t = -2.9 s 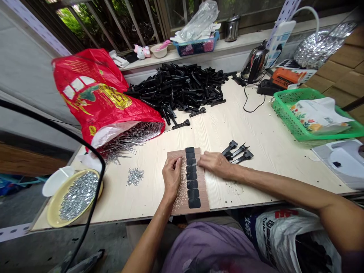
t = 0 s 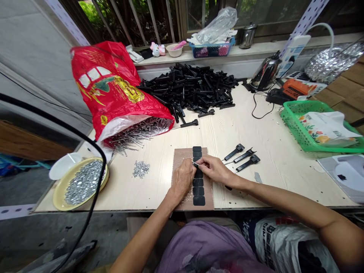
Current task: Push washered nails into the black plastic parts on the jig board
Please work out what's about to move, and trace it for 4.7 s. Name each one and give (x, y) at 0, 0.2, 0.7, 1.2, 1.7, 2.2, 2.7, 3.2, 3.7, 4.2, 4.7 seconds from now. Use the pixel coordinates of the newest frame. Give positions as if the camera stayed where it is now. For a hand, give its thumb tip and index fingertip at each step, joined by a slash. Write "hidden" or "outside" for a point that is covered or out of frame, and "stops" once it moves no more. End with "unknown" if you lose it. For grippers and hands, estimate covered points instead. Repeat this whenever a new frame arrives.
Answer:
black plastic part with nail: (219, 178) (212, 176) (190, 171) (175, 181) (164, 190) (151, 206) (160, 187) (200, 173) (190, 180) (197, 180) (198, 175)
left hand: (191, 165)/(193, 167) (189, 164)/(191, 166) (177, 156)/(183, 154) (170, 170)/(176, 166) (159, 184)/(165, 184) (152, 174)/(154, 175) (152, 158)/(158, 158) (170, 134)/(174, 135) (176, 132)/(178, 132) (161, 152)/(163, 153) (141, 177)/(143, 175)
right hand: (201, 166)/(197, 167) (199, 164)/(194, 164) (189, 159)/(187, 154) (176, 161)/(177, 163) (165, 176)/(166, 176) (171, 158)/(172, 166) (153, 166)/(157, 170) (187, 147)/(188, 149) (182, 161)/(182, 150) (184, 163)/(187, 164) (183, 169)/(184, 172)

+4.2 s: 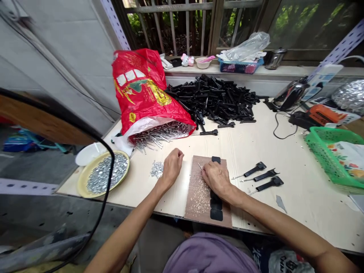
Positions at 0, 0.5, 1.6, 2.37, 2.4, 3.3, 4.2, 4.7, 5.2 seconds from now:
black plastic part with nail: (215, 191) (217, 186) (216, 188) (216, 188) (217, 188) (220, 187) (229, 185) (234, 183) (235, 183)
left hand: (182, 155)/(183, 156) (160, 177)/(162, 175) (154, 162)/(155, 162) (154, 160)/(159, 161) (154, 160)/(159, 161) (185, 173)/(184, 173) (191, 177)/(190, 173) (196, 173)/(194, 173) (196, 172)/(195, 172)
right hand: (203, 171)/(206, 172) (202, 177)/(202, 180) (197, 181)/(189, 174) (195, 182)/(187, 176) (195, 181)/(187, 176) (197, 179)/(188, 172) (200, 178)/(201, 180) (206, 175)/(206, 178) (206, 175)/(207, 176)

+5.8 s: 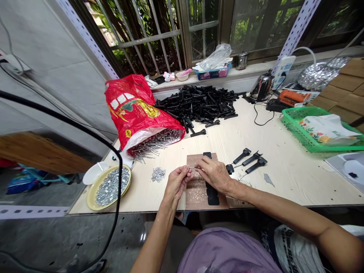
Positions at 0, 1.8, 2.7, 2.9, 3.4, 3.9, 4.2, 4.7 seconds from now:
black plastic part with nail: (221, 168) (234, 157) hidden hidden hidden (254, 154) stops
black plastic part with nail: (198, 133) (198, 133) (198, 133) (198, 133) (204, 135) (200, 163) (198, 170) (201, 169)
left hand: (190, 168)/(189, 168) (197, 167)/(196, 164) (196, 167)/(196, 164) (195, 168)/(197, 164) (164, 180)/(166, 176) (169, 175)/(169, 176) (169, 170)/(170, 171) (172, 170)/(172, 170)
right hand: (197, 168)/(198, 168) (218, 169)/(218, 174) (227, 158)/(228, 159) (203, 140)/(203, 141) (191, 138)/(191, 139) (185, 165)/(179, 163) (180, 173)/(175, 171) (183, 170)/(177, 169)

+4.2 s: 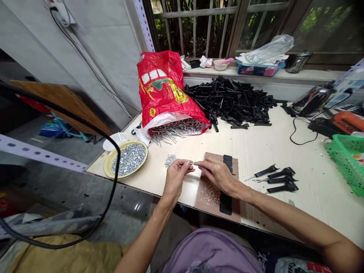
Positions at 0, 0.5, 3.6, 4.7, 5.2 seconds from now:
black plastic part with nail: (281, 174) (281, 174) (281, 174) (303, 169) hidden
black plastic part with nail: (219, 171) (223, 172) hidden (301, 170) hidden
black plastic part with nail: (266, 171) (266, 171) (266, 171) (302, 164) hidden
black plastic part with nail: (281, 180) (281, 180) (281, 180) (309, 172) hidden
black plastic part with nail: (283, 188) (283, 188) (283, 188) (311, 176) hidden
left hand: (191, 163)/(190, 163) (195, 163)/(193, 163) (217, 171)/(213, 166) stops

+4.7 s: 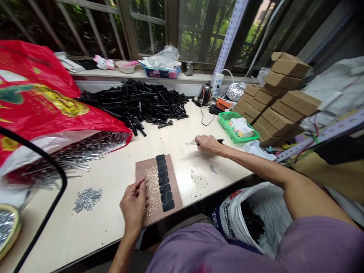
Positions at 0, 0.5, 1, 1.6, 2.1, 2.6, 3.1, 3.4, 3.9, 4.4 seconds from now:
bunch of black plastic parts: hidden hidden hidden (156, 118) (162, 118) (156, 131) (154, 138) (143, 135) (118, 146) (114, 151)
left hand: (146, 183)/(145, 178) (148, 183)/(146, 177) (153, 141)/(151, 137) (160, 140)/(158, 136) (153, 139)/(152, 138) (155, 130)/(159, 130) (149, 150)/(158, 143) (120, 140)/(123, 137) (130, 145)/(130, 141) (133, 152)/(129, 152)
right hand: (200, 145)/(198, 142) (277, 190)/(274, 179) (181, 137)/(178, 133) (150, 120)/(148, 108) (160, 122)/(162, 118) (152, 128)/(154, 131) (144, 136)/(146, 136) (138, 141)/(141, 140) (132, 165)/(127, 153) (127, 135)/(119, 130)

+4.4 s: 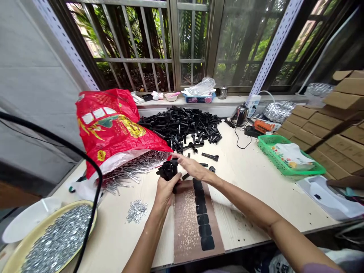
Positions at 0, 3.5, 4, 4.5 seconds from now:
bunch of black plastic parts: (168, 170) (124, 252) (116, 244) (135, 235)
long steel nail: hidden hidden (151, 174) (128, 225)
left hand: (182, 173)/(177, 171) (136, 247)/(127, 244) (133, 238)/(130, 230) (146, 235)/(138, 222)
right hand: (180, 157)/(173, 151) (149, 180)/(147, 182) (153, 171)/(149, 168) (130, 211)/(137, 195)

